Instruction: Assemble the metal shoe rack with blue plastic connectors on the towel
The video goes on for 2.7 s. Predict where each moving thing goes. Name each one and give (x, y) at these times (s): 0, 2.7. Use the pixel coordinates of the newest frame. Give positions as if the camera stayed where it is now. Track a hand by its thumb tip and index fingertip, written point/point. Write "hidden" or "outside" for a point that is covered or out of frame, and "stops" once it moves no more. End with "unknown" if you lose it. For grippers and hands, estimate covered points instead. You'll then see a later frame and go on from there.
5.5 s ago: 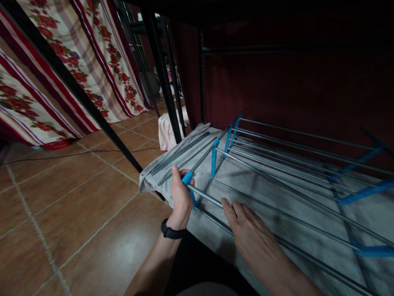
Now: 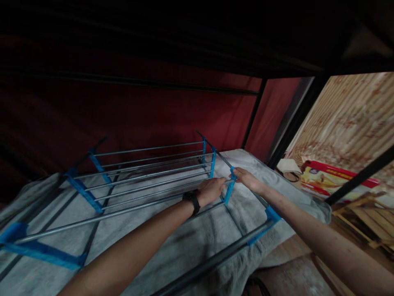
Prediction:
metal shoe rack with blue connectors: (161, 197) (162, 206)
left hand: (224, 187)/(227, 184) (186, 199)/(193, 195)

